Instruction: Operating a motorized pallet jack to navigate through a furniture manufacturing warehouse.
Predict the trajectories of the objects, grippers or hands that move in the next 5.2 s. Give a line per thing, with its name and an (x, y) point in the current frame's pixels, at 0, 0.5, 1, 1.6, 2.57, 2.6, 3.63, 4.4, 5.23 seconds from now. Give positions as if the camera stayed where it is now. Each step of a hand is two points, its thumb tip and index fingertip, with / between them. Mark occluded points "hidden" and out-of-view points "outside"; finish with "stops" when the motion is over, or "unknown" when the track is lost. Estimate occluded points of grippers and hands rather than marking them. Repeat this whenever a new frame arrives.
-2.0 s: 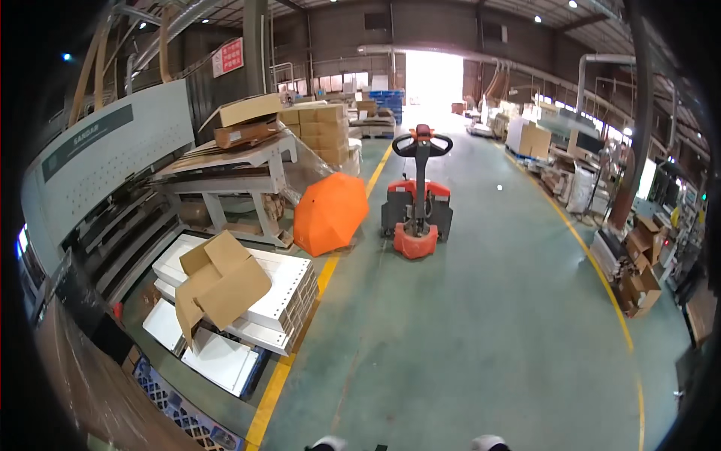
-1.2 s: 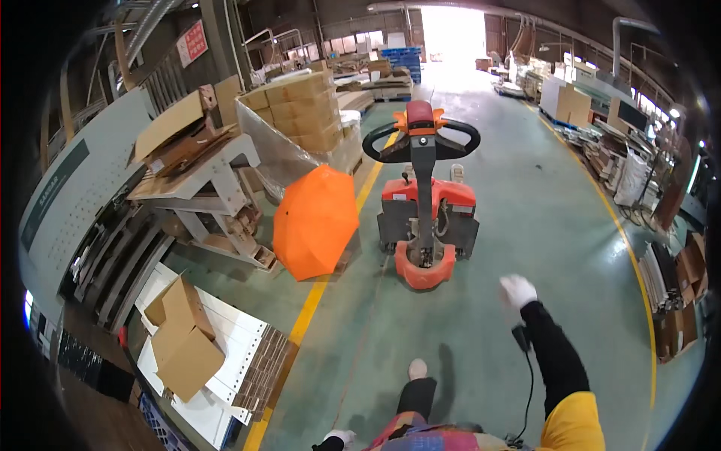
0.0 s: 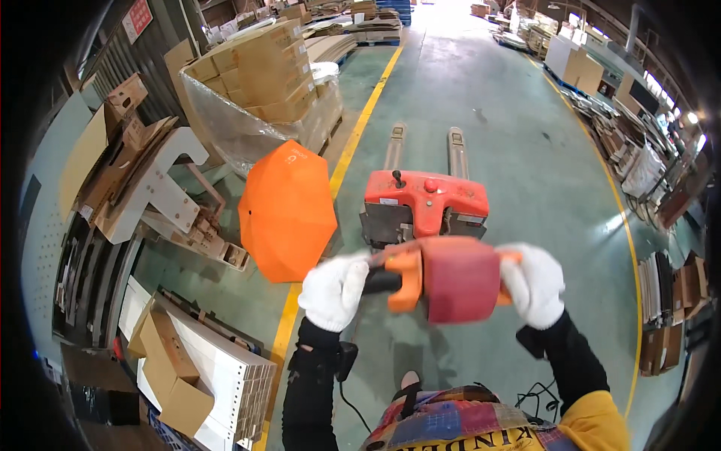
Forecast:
red motorized pallet jack: (426, 214) (427, 224) (430, 235) (437, 240) (382, 397) (382, 405) outside hidden hidden
left hand: (361, 266)/(362, 261) (368, 390)/(366, 396) outside/(367, 445) outside outside outside unknown
right hand: (500, 266)/(503, 257) (472, 438)/(477, 406) (462, 444)/(466, 423) (461, 425)/(456, 413) outside outside unknown

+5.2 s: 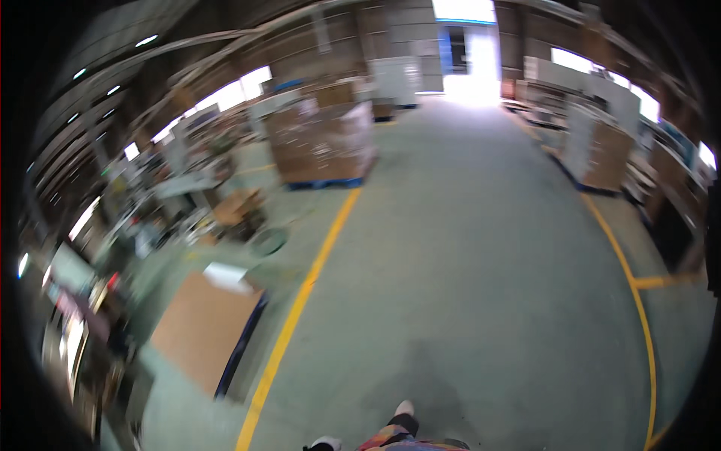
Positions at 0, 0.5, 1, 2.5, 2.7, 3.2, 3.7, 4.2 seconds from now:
red motorized pallet jack: hidden outside (581, 326) (534, 158) (535, 154) (536, 131) (537, 123) (528, 120)
left hand: (341, 449)/(338, 446) (404, 299)/(402, 301) (414, 241)/(413, 242) (485, 148)/(483, 150) (499, 145)/(497, 149) (526, 135)/(527, 138) (541, 130)/(547, 129) (528, 125)/(529, 125)

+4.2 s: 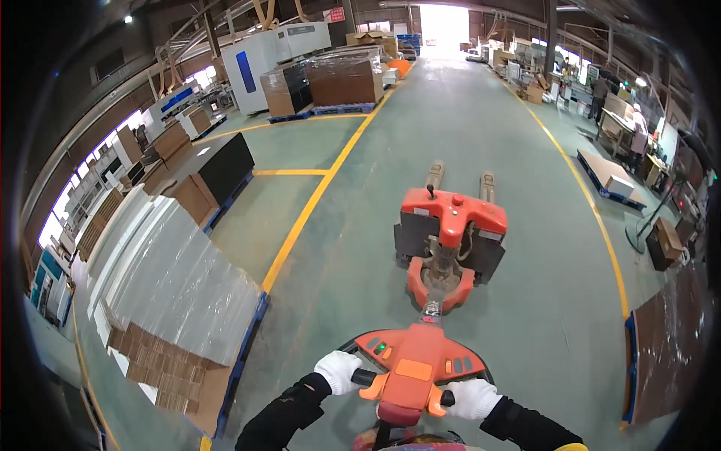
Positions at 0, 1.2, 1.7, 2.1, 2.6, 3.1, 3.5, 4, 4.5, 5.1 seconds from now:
red motorized pallet jack: (448, 239) outside hidden hidden hidden hidden hidden hidden hidden outside
left hand: (357, 383)/(354, 376) outside unknown

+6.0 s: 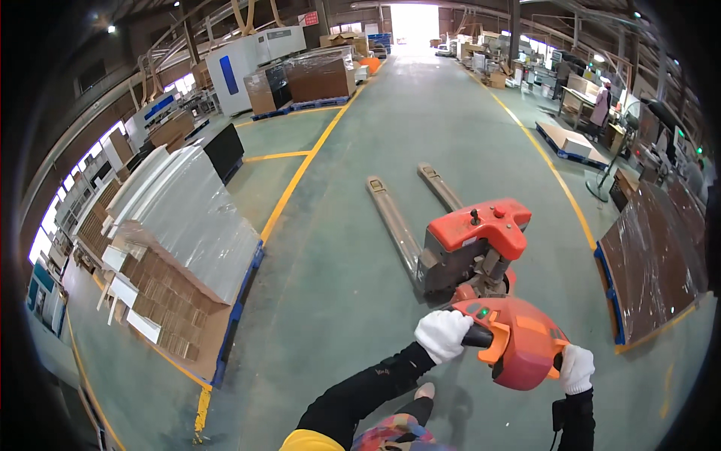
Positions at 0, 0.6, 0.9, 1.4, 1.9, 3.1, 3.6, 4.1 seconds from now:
red motorized pallet jack: (471, 248) (492, 189) (516, 175) (518, 154) (494, 134) (453, 95) (420, 89) (398, 83)
left hand: (463, 333)/(466, 323) (540, 268)/(535, 260) (563, 246)/(556, 243) (568, 231)/(562, 231) (568, 186)/(565, 188) (484, 140)/(477, 141) (441, 124)/(436, 126) (419, 113)/(414, 114)
right hand: (561, 352)/(565, 362) (596, 261)/(594, 259) (603, 225)/(600, 232) (594, 202)/(591, 211) (576, 185)/(572, 186) (501, 123)/(504, 128) (464, 109)/(468, 116) (441, 99)/(445, 105)

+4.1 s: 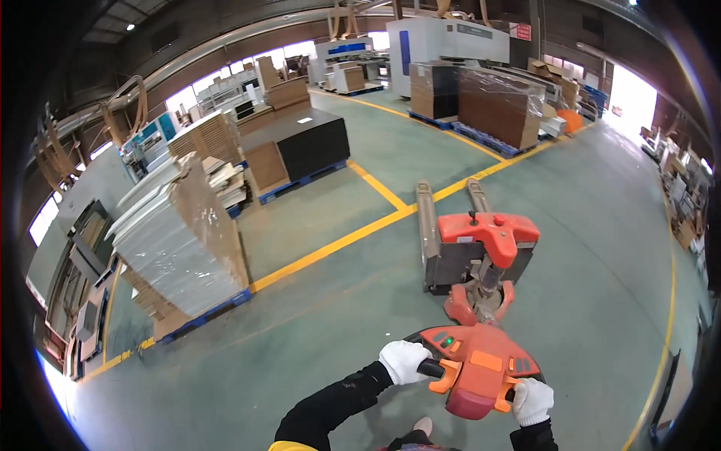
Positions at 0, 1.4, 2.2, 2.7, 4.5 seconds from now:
red motorized pallet jack: (482, 254) (502, 153) (490, 131) (494, 118) (459, 92)
left hand: (431, 376)/(428, 365) (497, 219)/(492, 215) (511, 178)/(508, 177) (512, 158)/(506, 156) (471, 116)/(467, 115)
right hand: (517, 385)/(518, 393) (545, 211)/(546, 220) (548, 168)/(548, 175) (539, 149)/(540, 153) (490, 107)/(493, 110)

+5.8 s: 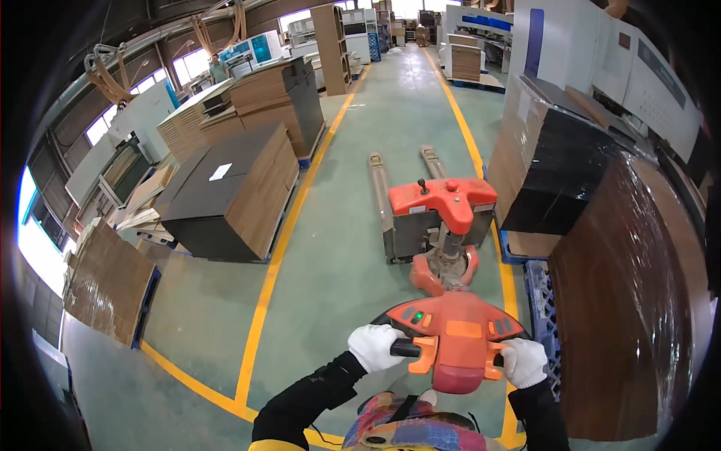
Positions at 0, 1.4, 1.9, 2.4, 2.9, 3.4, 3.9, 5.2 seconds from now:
red motorized pallet jack: (439, 220) (442, 124) (434, 112) (434, 101) (441, 94) (442, 94) (439, 95) (453, 83)
left hand: (407, 354)/(404, 339) (442, 197)/(438, 193) (432, 162)/(432, 159) (432, 134)/(430, 131) (439, 122)/(438, 119) (445, 116)/(444, 114) (447, 107)/(445, 105) (457, 94)/(456, 92)
right hand: (501, 350)/(503, 351) (505, 184)/(506, 190) (487, 151)/(488, 160) (477, 129)/(480, 134) (479, 117)/(482, 122) (482, 107)/(483, 117) (486, 109)/(488, 118) (489, 91)/(490, 95)

